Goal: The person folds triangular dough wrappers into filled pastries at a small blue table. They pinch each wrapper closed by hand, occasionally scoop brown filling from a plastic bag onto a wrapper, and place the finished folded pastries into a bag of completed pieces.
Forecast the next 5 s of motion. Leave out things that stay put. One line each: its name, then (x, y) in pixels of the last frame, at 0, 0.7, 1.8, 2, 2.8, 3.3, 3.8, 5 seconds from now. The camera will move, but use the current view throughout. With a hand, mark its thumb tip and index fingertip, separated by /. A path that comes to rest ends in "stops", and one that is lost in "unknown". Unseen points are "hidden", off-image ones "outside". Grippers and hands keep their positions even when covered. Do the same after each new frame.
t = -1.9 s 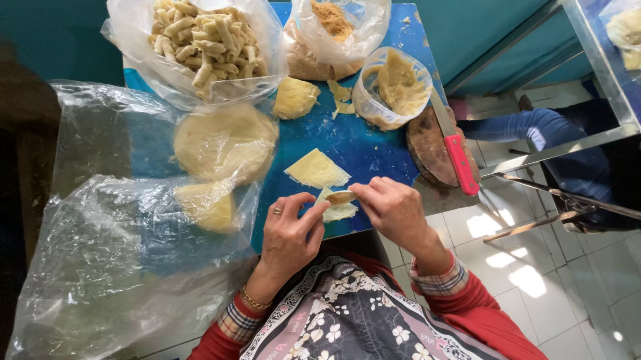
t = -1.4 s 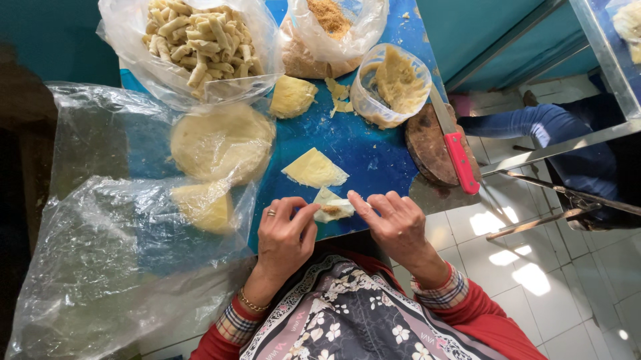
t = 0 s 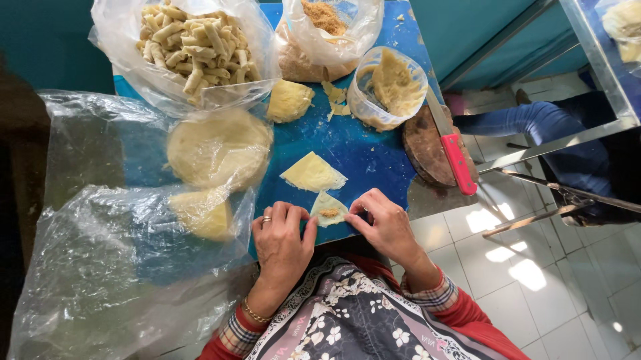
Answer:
triangular dough wrapper: (329, 210) (326, 207) (325, 212) (326, 213) (324, 209) (329, 216) (327, 213) (327, 184)
left hand: (314, 219)/(305, 219) (326, 228)/(324, 220) (322, 225)/(321, 221) (322, 219)/(319, 220) (322, 215)/(318, 216) (322, 222)/(321, 225) (322, 218)/(320, 218) (303, 206)/(305, 195)
right hand: (348, 217)/(356, 212) (335, 229)/(332, 213) (329, 221)/(332, 215) (333, 226)/(332, 219) (333, 218)/(331, 213) (332, 230)/(335, 222) (334, 227)/(331, 212) (325, 194)/(328, 176)

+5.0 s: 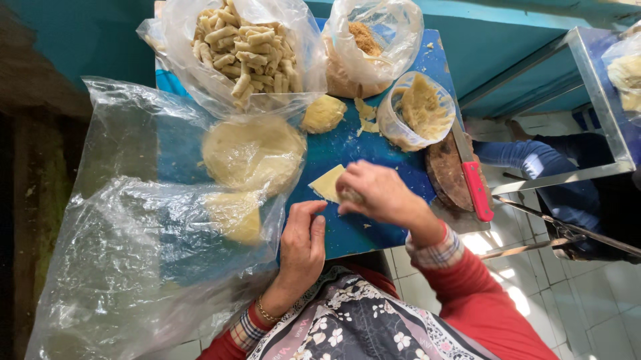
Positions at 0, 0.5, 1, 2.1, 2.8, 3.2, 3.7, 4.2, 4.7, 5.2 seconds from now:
triangular dough wrapper: (349, 196) (302, 83) stops
triangular dough wrapper: hidden (337, 179) (339, 211) (340, 214) (344, 208) (349, 210) (327, 208) (336, 203) (341, 202) (361, 215)
triangular dough wrapper: hidden hidden hidden hidden (346, 165) (359, 168) (383, 194) (383, 194) (389, 196) (389, 196)
left hand: (319, 215)/(322, 204) (319, 214)/(324, 199) (332, 226)/(332, 207) (332, 228)/(333, 217) (333, 227)/(335, 218) (332, 206)/(335, 193) (365, 212)/(366, 204) (362, 217)/(366, 207) (367, 216)/(368, 208) (354, 219)/(364, 202)
right hand: (340, 205)/(345, 187) (347, 189)/(347, 184) (344, 219)/(343, 205) (351, 207)/(330, 192) (369, 170)/(350, 155) (373, 172)/(359, 156) (405, 209)/(384, 189) (401, 200)/(380, 181) (416, 152)/(410, 131) (355, 52)/(361, 48)

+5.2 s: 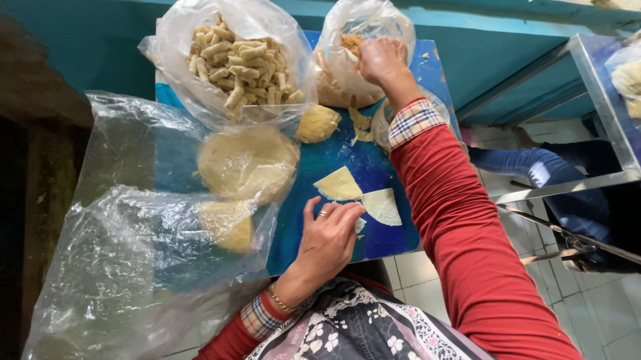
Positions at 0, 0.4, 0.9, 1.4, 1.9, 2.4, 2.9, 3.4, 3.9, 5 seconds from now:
triangular dough wrapper: (358, 224) (358, 224) (358, 224) (347, 224) (338, 221) (341, 219) (341, 219) (333, 216) (331, 211) (330, 222)
small flat pale scoop: hidden hidden (378, 49) (348, 207) (347, 215) (384, 50) hidden hidden hidden hidden
left hand: (351, 227)/(361, 210) (322, 250)/(326, 240) (319, 241)/(325, 230) (322, 229)/(332, 209) (312, 232)/(318, 221) (327, 233)/(318, 224) (327, 231)/(318, 227) (327, 231)/(321, 223) (329, 232)/(330, 225) (330, 237)/(328, 234)
right hand: (355, 62)/(361, 58) (356, 44)/(360, 46) (399, 46)/(398, 49) (368, 204)/(366, 198) (375, 223)/(365, 210) (416, 47)/(414, 46) (360, 214)/(367, 209) (344, 228)/(349, 217) (339, 230)/(335, 218) (334, 231)/(338, 225)

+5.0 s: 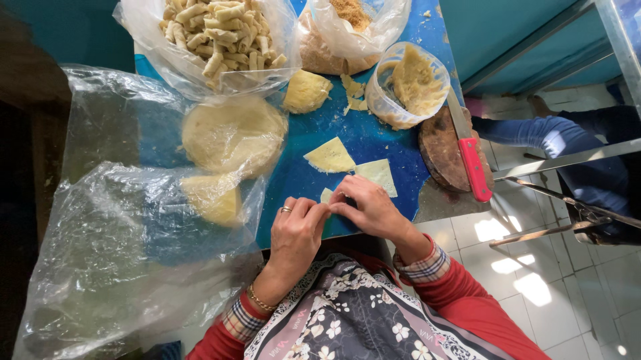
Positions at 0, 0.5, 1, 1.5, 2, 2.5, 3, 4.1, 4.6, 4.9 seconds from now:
triangular dough wrapper: (378, 176) (378, 176) (378, 176) (378, 176) (378, 176) (378, 176) (378, 176) (334, 190) (338, 198) (338, 198)
left hand: (327, 213)/(325, 210) (329, 213)/(326, 206) (326, 207)/(326, 199) (309, 191)/(313, 182) (330, 200)/(328, 193) (325, 194)/(325, 193) (329, 199)/(328, 202) (325, 213)/(322, 207) (320, 216)/(318, 212) (319, 212)/(317, 210)
right hand: (332, 207)/(336, 200) (333, 204)/(334, 199) (339, 200)/(336, 194) (329, 198)/(326, 183) (342, 199)/(340, 187) (331, 190)/(332, 175) (293, 9)/outside (339, 215)/(331, 206) (409, 124)/(412, 117) (408, 134)/(402, 121)

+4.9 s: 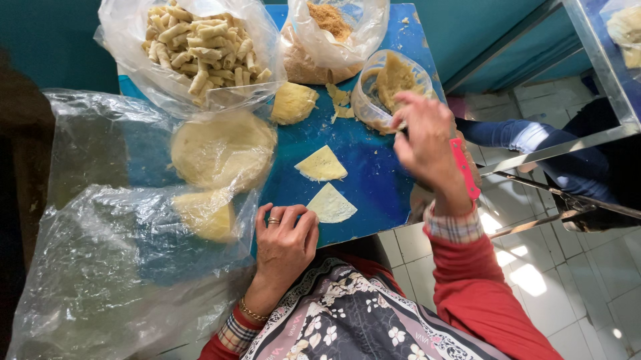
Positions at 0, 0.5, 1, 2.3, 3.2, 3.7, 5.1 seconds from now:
left hand: (314, 221)/(312, 219) (315, 225)/(313, 220) (322, 229)/(319, 224) (317, 224)/(314, 221) (322, 229)/(319, 224) (326, 232)/(323, 228) (319, 221)/(326, 202)
right hand: (397, 138)/(390, 126) (375, 180)/(350, 173) (340, 13)/(338, 11) (347, 204)/(325, 185) (392, 161)/(369, 148) (348, 47)/(350, 47) (364, 207)/(350, 193)

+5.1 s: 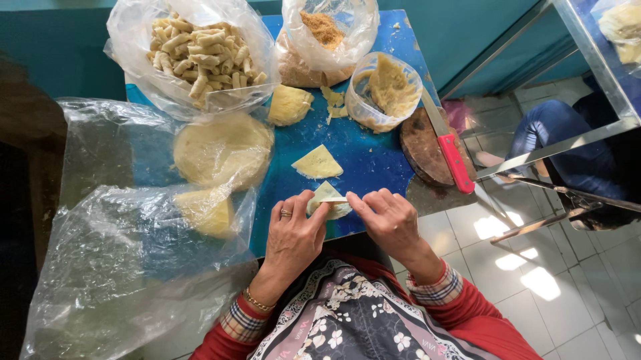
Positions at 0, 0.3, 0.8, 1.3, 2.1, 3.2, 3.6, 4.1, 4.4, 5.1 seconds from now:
small flat pale scoop: (334, 200) (341, 201) (343, 34) hidden hidden hidden hidden hidden hidden hidden
left hand: (320, 221)/(326, 202) (311, 220)/(313, 206) (317, 221)/(314, 208) (316, 217)/(309, 209) (313, 209)/(310, 206) (318, 201)/(314, 196) (324, 220)/(322, 216) (327, 215)/(324, 210) (320, 215)/(321, 211) (321, 207)/(321, 198)
right hand: (363, 206)/(349, 192) (368, 205)/(356, 192) (366, 27)/(361, 19) (360, 190)/(362, 185) (334, 213)/(337, 205) (330, 214)/(328, 204) (334, 215)/(331, 209) (331, 212)/(332, 206) (331, 217)/(332, 208) (335, 202)/(327, 193)

